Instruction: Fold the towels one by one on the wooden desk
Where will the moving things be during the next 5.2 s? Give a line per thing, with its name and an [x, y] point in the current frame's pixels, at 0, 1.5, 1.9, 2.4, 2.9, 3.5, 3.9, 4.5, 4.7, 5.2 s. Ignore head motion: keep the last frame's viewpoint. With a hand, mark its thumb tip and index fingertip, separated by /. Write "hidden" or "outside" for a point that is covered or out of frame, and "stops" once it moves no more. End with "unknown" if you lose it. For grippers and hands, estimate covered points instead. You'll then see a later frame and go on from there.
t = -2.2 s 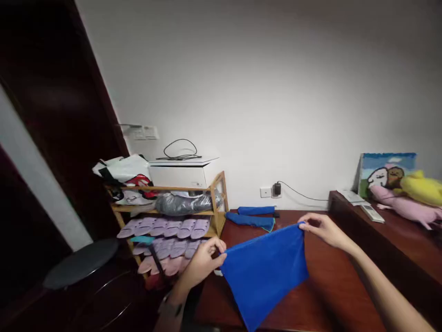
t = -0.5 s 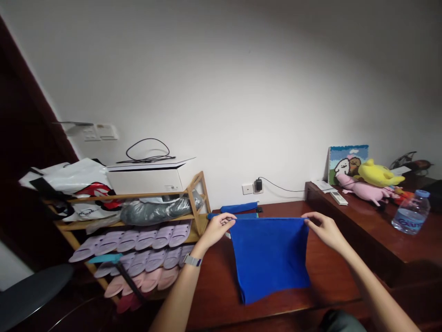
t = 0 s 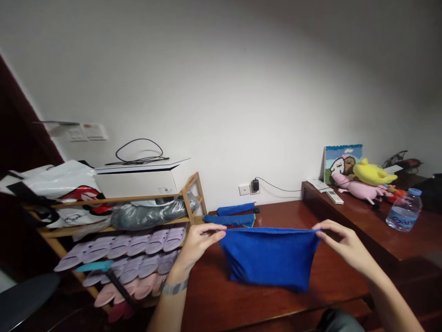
plain blue towel: [269, 258] [272, 247] [273, 240] [271, 274] [261, 271] [260, 270] [263, 279] stops
left hand: [223, 235]/[223, 231] [233, 216]/[231, 212] [224, 233]/[221, 230] [238, 224]/[235, 225] [254, 252]/[256, 242] [243, 268]/[244, 259] [245, 272]/[239, 258] [277, 252]/[274, 241] [242, 253]/[237, 243] [254, 255]/[253, 244]
right hand: [320, 235]/[316, 235] [310, 212]/[307, 210] [330, 229]/[327, 227] [286, 217]/[286, 218] [267, 252]/[272, 242] [270, 262]/[275, 250] [274, 255]/[275, 244] [280, 252]/[279, 241] stops

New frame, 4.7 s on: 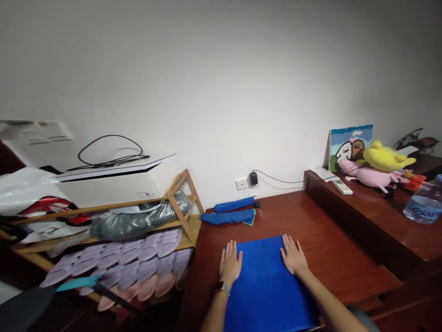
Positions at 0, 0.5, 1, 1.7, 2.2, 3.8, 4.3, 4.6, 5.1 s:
plain blue towel: [265, 281] [265, 281] [265, 281] [265, 281] [265, 281] [264, 286] [303, 316] [305, 263] [292, 188]
left hand: [242, 253]/[237, 242] [256, 256]/[254, 243] [253, 267]/[244, 253] [299, 279]/[294, 260] [230, 290]/[226, 271] unknown
right hand: [282, 249]/[283, 237] [282, 249]/[282, 236] [282, 248]/[282, 236] [292, 276]/[286, 259] [291, 273]/[290, 257] [327, 308]/[316, 296] [377, 265]/[365, 257] [339, 210]/[335, 212] [324, 186]/[318, 185]

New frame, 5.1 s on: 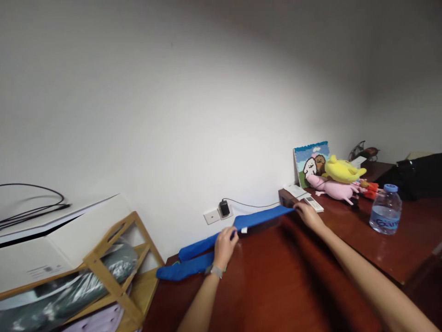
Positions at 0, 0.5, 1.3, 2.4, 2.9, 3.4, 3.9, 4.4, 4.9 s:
plain blue towel: [264, 217] [273, 241] stops
blue towel with green trim: [188, 268] [188, 268] [188, 268] outside outside outside outside [235, 315] [236, 282]
left hand: [236, 232]/[239, 229] [253, 270]/[257, 261] outside outside outside outside outside [86, 315]/[91, 310] outside
right hand: [298, 209]/[292, 208] [301, 248]/[298, 241] [226, 282]/[222, 273] [160, 320]/[171, 286] [251, 265]/[244, 244] [307, 277]/[307, 261] outside/[430, 310] [315, 215]/[317, 213] [325, 271]/[326, 268]

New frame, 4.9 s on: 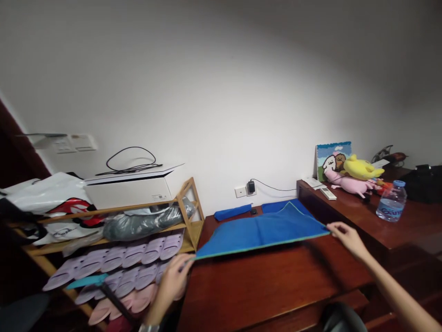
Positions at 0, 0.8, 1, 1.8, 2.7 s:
blue towel with green trim: [259, 231] [264, 272] [265, 274] stops
left hand: [192, 260]/[195, 258] outside/[203, 331] unknown
right hand: [328, 226]/[328, 229] [342, 285]/[337, 285] [343, 287]/[338, 288] [302, 266]/[300, 254] [256, 236]/[256, 228]

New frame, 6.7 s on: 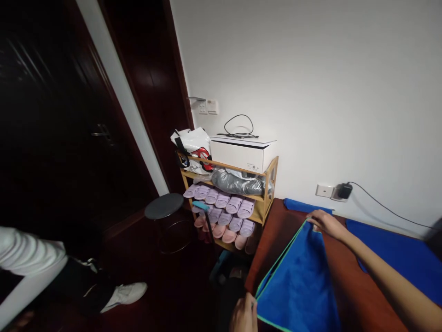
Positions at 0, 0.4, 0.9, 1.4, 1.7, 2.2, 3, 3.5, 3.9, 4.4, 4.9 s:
blue towel with green trim: [298, 281] [329, 275] [360, 303] outside [328, 293] [312, 281] stops
left hand: [251, 301]/[256, 306] [259, 242]/[257, 239] [274, 228]/[269, 220] [276, 238]/[273, 230] [281, 213]/[279, 210] [290, 282]/[290, 264] [275, 276]/[274, 259] [331, 282]/[330, 266] [274, 254]/[272, 240] [318, 258]/[316, 245] [276, 237]/[275, 226]
right hand: [307, 218]/[306, 221] [407, 241]/[397, 239] outside outside [396, 251]/[389, 252] [335, 308]/[340, 290] [353, 317]/[358, 300] [333, 280]/[335, 266] [348, 279]/[353, 270] [337, 264]/[341, 253] [338, 265]/[341, 254]

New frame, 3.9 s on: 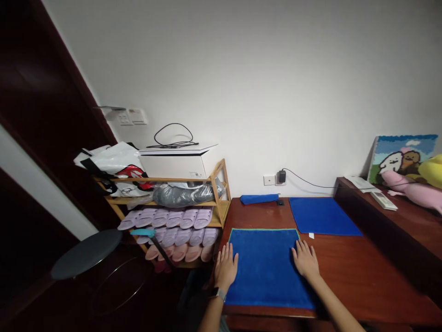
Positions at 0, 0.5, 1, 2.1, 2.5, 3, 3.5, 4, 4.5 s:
blue towel with green trim: [267, 266] [267, 266] [267, 266] [256, 261] [259, 262] [261, 263] stops
left hand: [235, 254]/[232, 243] [270, 241]/[268, 231] [235, 237]/[234, 228] [242, 268]/[238, 270] [251, 262]/[249, 247] [263, 268]/[261, 252] [263, 272]/[262, 254] [279, 247]/[279, 235] [246, 230]/[243, 222]
right hand: [293, 248]/[296, 239] [286, 239]/[288, 230] [287, 240]/[289, 230] [274, 249]/[271, 236] [271, 277]/[273, 259] [285, 288]/[285, 268] [279, 250]/[281, 238] [281, 244]/[280, 234] [280, 244]/[281, 234]

